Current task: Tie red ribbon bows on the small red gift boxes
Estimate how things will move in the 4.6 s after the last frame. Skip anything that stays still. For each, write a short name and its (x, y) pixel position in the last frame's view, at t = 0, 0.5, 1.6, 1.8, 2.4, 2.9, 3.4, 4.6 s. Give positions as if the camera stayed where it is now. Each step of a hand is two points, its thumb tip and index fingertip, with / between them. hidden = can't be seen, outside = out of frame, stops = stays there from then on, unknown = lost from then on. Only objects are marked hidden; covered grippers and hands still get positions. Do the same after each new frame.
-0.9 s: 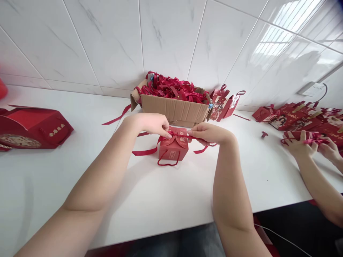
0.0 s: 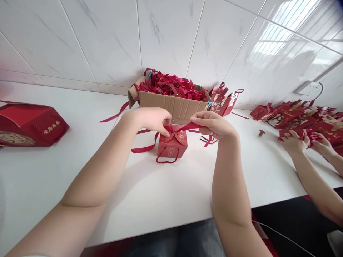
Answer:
red satin ribbon: (179, 129) (182, 122) (177, 127) (177, 127) (178, 126) (177, 127) (178, 127) (178, 124)
left hand: (172, 137)/(166, 129) (177, 126)/(177, 121) (178, 122)/(179, 122) (178, 120)/(179, 122) (178, 119)/(180, 122) (181, 122)/(182, 124) (182, 122)/(183, 122) (177, 130)/(171, 126)
right hand: (189, 119)/(196, 125) (187, 121)/(188, 125) (179, 130)/(178, 129) (178, 130)/(176, 129) (177, 131)/(178, 126) (176, 130)/(177, 130) stops

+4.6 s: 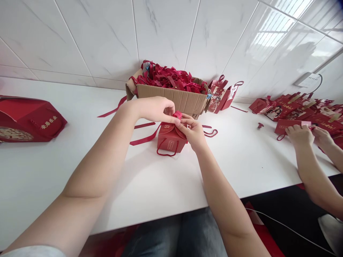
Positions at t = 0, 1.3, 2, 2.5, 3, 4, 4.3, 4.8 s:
left hand: (176, 122)/(170, 119) (173, 121)/(169, 117) (170, 129)/(165, 127) (170, 127)/(164, 126) unknown
right hand: (175, 122)/(174, 122) (175, 122)/(173, 123) (176, 123)/(174, 126) (176, 121)/(175, 126) (177, 120)/(176, 123) (178, 121)/(176, 122) (175, 124)/(174, 125) (176, 123)/(175, 129)

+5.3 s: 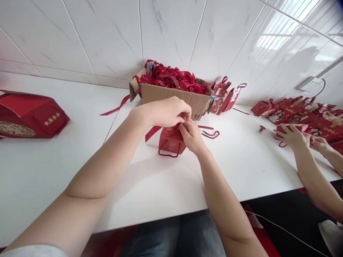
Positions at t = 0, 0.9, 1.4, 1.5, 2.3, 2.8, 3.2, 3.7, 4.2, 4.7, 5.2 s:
small red gift box with cord handles: (173, 140) (173, 140) (173, 140) (173, 140) (173, 139) (174, 139) (174, 139) (175, 139) (180, 138) (179, 137) (178, 136)
red satin ribbon: (177, 126) (181, 119) (180, 122) (180, 122) (181, 123) (181, 124) (181, 124) (183, 122) (189, 121) (187, 121) (186, 124)
left hand: (181, 122)/(185, 123) (177, 123)/(181, 119) (177, 126)/(178, 121) (178, 126)/(180, 121) (179, 123)/(177, 123) (179, 123)/(178, 124) (178, 123)/(179, 123) (181, 122)/(184, 122) (186, 120)/(188, 117) (183, 123)/(182, 125) (181, 121)/(179, 125)
right hand: (180, 124)/(176, 128) (179, 121)/(177, 130) (180, 121)/(179, 130) (179, 120)/(178, 129) (183, 123)/(184, 120) (178, 126)/(180, 125) (180, 123)/(179, 126) (183, 122)/(180, 124) (190, 122)/(187, 123) (186, 124)/(183, 122) (188, 123)/(182, 123)

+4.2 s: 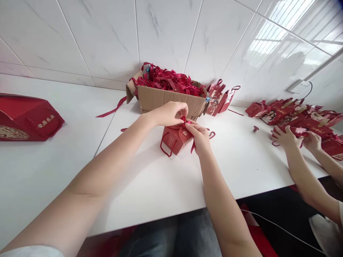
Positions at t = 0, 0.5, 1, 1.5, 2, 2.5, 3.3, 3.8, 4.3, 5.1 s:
red satin ribbon: (185, 122) (184, 122) (183, 125) (180, 124) (180, 124) (180, 127) stops
left hand: (182, 121)/(184, 119) (179, 124)/(179, 126) (177, 123)/(176, 126) (176, 119)/(176, 121) (176, 120)/(178, 122) (177, 123)/(179, 123) (175, 119)/(181, 117) (174, 119)/(178, 117) (177, 119)/(174, 120) (175, 121)/(172, 120)
right hand: (186, 123)/(183, 124) (182, 125)/(180, 124) (184, 125)/(179, 124) (187, 125)/(190, 122) (182, 124)/(179, 117) (183, 124)/(180, 123) (185, 123)/(179, 121) (188, 125)/(177, 122) (184, 125)/(178, 118) (190, 127)/(177, 122)

